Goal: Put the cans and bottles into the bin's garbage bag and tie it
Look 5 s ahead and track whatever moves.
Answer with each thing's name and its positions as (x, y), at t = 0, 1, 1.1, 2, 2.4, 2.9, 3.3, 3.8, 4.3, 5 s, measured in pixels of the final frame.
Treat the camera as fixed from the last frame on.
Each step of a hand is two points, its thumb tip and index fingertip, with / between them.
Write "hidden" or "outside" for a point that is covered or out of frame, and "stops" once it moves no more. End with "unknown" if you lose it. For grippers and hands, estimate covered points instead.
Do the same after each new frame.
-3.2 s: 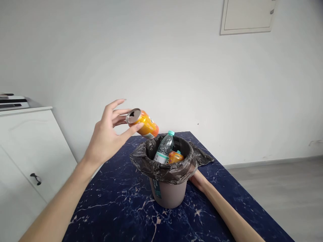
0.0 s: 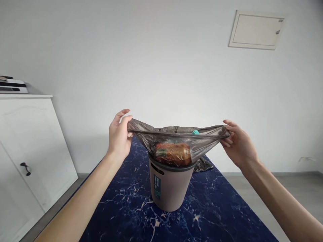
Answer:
black garbage bag: (174, 143) (172, 155) (172, 155) (172, 158) (172, 160) (184, 158) (187, 155) (187, 155) (186, 153) (182, 147)
left hand: (135, 118)/(131, 112) (121, 138)/(127, 139) (134, 139)/(133, 135) (132, 151)/(130, 151) (133, 158)/(132, 155) (180, 177)/(181, 163) (179, 163)/(178, 164) (180, 163)/(179, 165) (185, 163)/(183, 155) (195, 123)/(197, 131)
right hand: (224, 127)/(225, 122) (235, 146)/(225, 140) (219, 149)/(216, 137) (227, 165)/(223, 164) (221, 174)/(217, 165) (201, 168)/(192, 160) (212, 168)/(204, 151) (213, 164)/(207, 160) (213, 142)/(218, 151) (199, 131)/(197, 118)

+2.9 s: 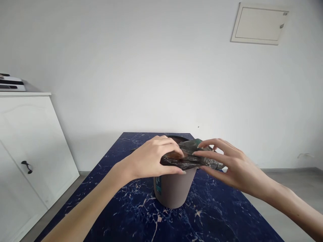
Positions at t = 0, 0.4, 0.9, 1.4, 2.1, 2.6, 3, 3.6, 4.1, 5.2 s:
black garbage bag: (187, 155) (190, 152) (190, 152) (190, 149) (184, 144) (180, 148) (176, 148) (171, 149) (172, 151) (172, 147)
left hand: (184, 174)/(184, 160) (181, 159)/(181, 160) (183, 160)/(182, 162) (188, 159)/(185, 152) (197, 119)/(200, 127) (188, 129)/(186, 120) (155, 141)/(152, 141) (148, 129)/(152, 128) (173, 123)/(175, 116) (169, 115)/(174, 125)
right hand: (203, 165)/(194, 156) (215, 164)/(207, 148) (215, 160)/(209, 156) (217, 138)/(221, 147) (203, 127)/(199, 114) (179, 125)/(175, 136) (183, 120)/(182, 136) (170, 134)/(170, 129) (159, 137)/(164, 140) (166, 110)/(178, 123)

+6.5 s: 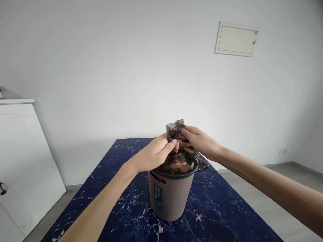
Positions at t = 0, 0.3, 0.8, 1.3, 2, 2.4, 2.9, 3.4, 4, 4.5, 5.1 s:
black garbage bag: (177, 158) (173, 159) (170, 159) (172, 161) (173, 159) (166, 157) (168, 159) (169, 160) (175, 161) (171, 159) (169, 158)
left hand: (178, 140)/(177, 153) (175, 138)/(174, 149) (182, 134)/(186, 134) (175, 137)/(171, 121) (167, 144)/(171, 152) (147, 131)/(152, 138) (146, 130)/(146, 141) (147, 130)/(150, 142) (191, 144)/(183, 137) (182, 133)/(177, 140) (160, 120)/(166, 126)
right hand: (175, 130)/(183, 138) (177, 155)/(176, 146) (160, 154)/(157, 151) (162, 133)/(160, 151) (165, 141)/(168, 148) (182, 122)/(176, 134) (197, 112)/(190, 128) (199, 119)/(202, 135) (178, 123)/(177, 127) (173, 149)/(170, 145) (175, 125)/(177, 130)

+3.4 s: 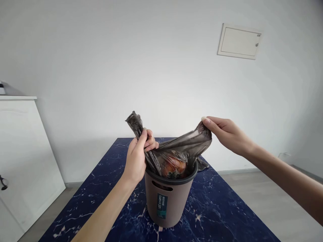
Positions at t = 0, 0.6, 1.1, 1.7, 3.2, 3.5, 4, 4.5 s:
black garbage bag: (172, 159) (177, 159) (174, 158) (172, 157) (172, 164) (175, 159) (178, 161) (177, 160)
left hand: (151, 129)/(153, 140) (194, 144)/(185, 137) (185, 132)/(180, 139) (164, 119)/(169, 126) (184, 151)/(182, 121) (179, 162)/(172, 142) (177, 147)/(180, 141) (175, 139)/(179, 145)
right hand: (202, 119)/(204, 135) (182, 122)/(180, 126) (176, 148)/(173, 144) (178, 124)/(180, 130) (165, 138)/(163, 146) (165, 130)/(165, 147) (173, 129)/(174, 139) (180, 130)/(189, 147)

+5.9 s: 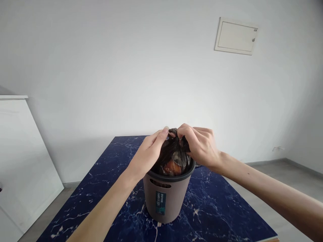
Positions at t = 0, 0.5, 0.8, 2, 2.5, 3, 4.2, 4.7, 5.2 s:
black garbage bag: (172, 157) (170, 156) (169, 158) (171, 158) (169, 162) (160, 162) (161, 161) (217, 117) (216, 151)
left hand: (172, 129)/(182, 135) (168, 130)/(170, 130) (160, 134)/(159, 139) (158, 139)/(159, 139) (149, 140)/(145, 137) (122, 180)/(125, 184) (144, 226)/(146, 218) (142, 226)/(145, 228) (142, 223)/(146, 227)
right hand: (185, 133)/(177, 139) (184, 139)/(169, 126) (193, 149)/(174, 137) (193, 159)/(198, 168) (179, 161)/(176, 150) (167, 159)/(168, 160) (160, 131)/(163, 133) (241, 82)/(249, 76) unknown

